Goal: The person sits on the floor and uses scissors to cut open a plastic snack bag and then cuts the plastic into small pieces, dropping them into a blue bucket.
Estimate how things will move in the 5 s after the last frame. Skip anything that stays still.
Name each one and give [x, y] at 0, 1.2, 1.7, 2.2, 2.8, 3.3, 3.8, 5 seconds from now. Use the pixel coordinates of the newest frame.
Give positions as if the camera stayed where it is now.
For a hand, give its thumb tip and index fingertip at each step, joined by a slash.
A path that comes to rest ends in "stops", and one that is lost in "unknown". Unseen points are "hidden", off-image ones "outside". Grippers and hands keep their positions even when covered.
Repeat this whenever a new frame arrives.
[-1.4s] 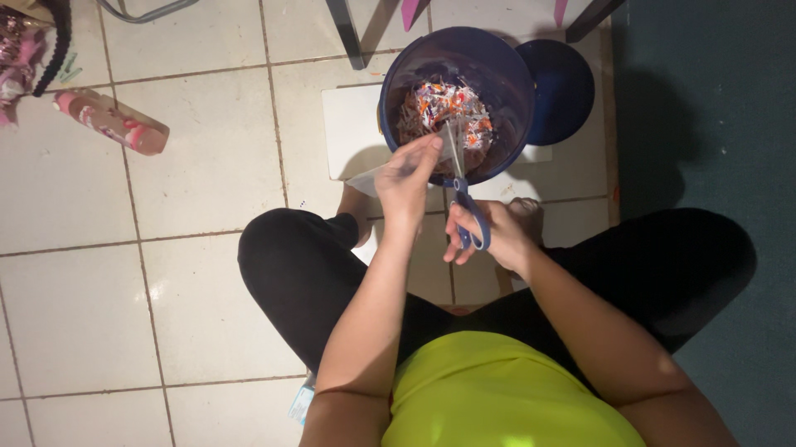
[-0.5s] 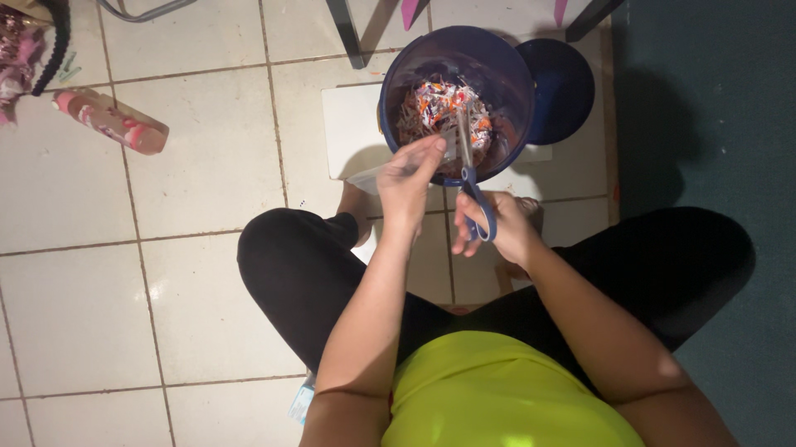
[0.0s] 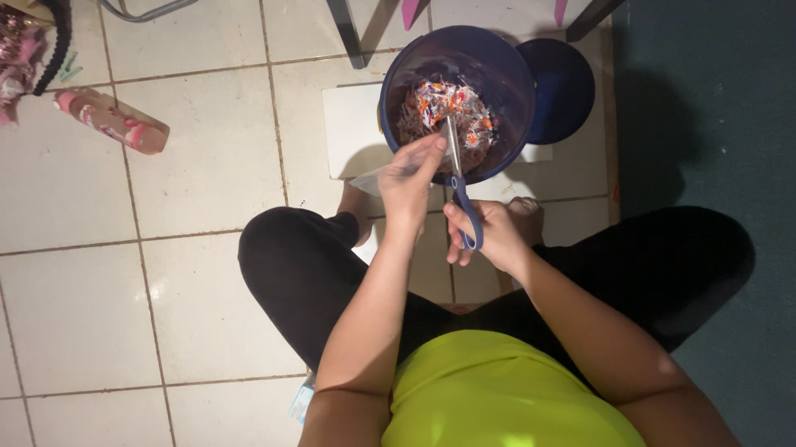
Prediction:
blue-handled scissors: [459, 186] [493, 166] [464, 179] [467, 177] [462, 185] [462, 182] [470, 175] [459, 182]
clear plastic piece: [405, 163] [420, 150] [417, 155] [431, 149] [416, 155] [418, 153] stops
right hand: [450, 208]/[452, 229] [494, 169]/[470, 196] [458, 201]/[454, 222] [460, 199]/[460, 223] [458, 204]/[456, 230] [453, 205]/[458, 229] [463, 194]/[463, 221] [451, 204]/[453, 229]

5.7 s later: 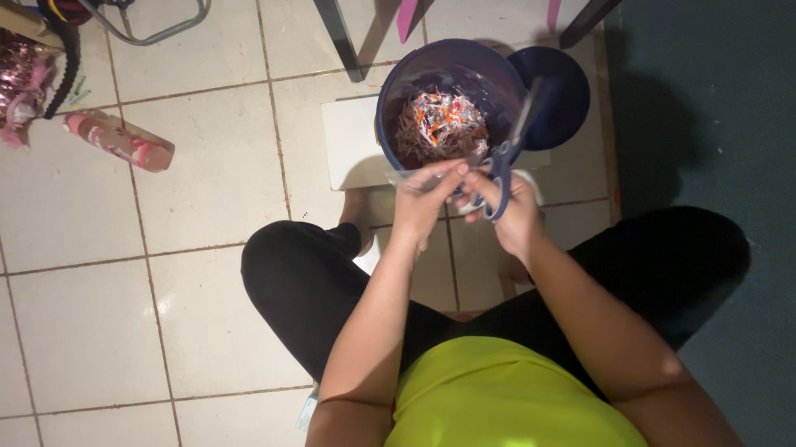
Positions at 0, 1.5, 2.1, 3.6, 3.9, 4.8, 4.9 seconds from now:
blue-handled scissors: [506, 151] [469, 183] [463, 189] [464, 193] [468, 186] [461, 196] [464, 191]
clear plastic piece: [433, 175] [436, 155] [434, 156] [439, 152] [441, 150] [438, 156] [443, 156]
left hand: [461, 172]/[461, 164] [428, 157]/[428, 151] [432, 157]/[430, 149] [427, 153]/[426, 147] [429, 156]/[428, 149] stops
right hand: [474, 176]/[467, 178] [461, 202]/[468, 229] [456, 207]/[462, 236] [462, 207]/[456, 232] [462, 203]/[465, 232] [459, 209]/[458, 240] [462, 204]/[460, 236]

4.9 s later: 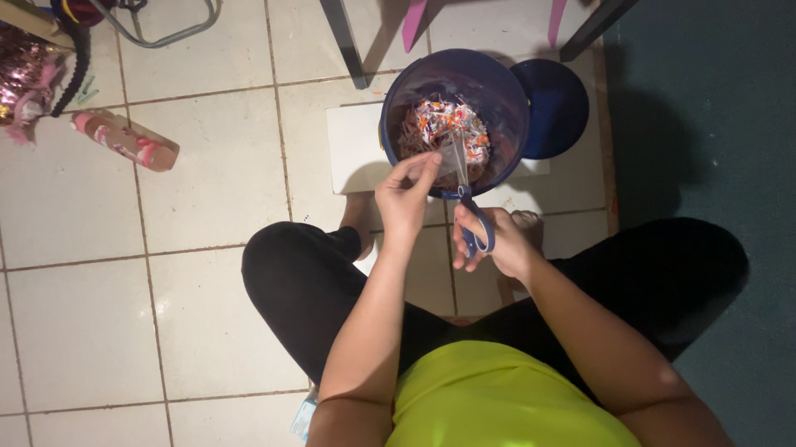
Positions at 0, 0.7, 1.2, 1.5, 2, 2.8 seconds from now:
right hand: [462, 206]/[459, 238] [464, 204]/[470, 233] [457, 210]/[462, 240] [461, 208]/[466, 238] [456, 216]/[454, 245] [465, 201]/[474, 229]

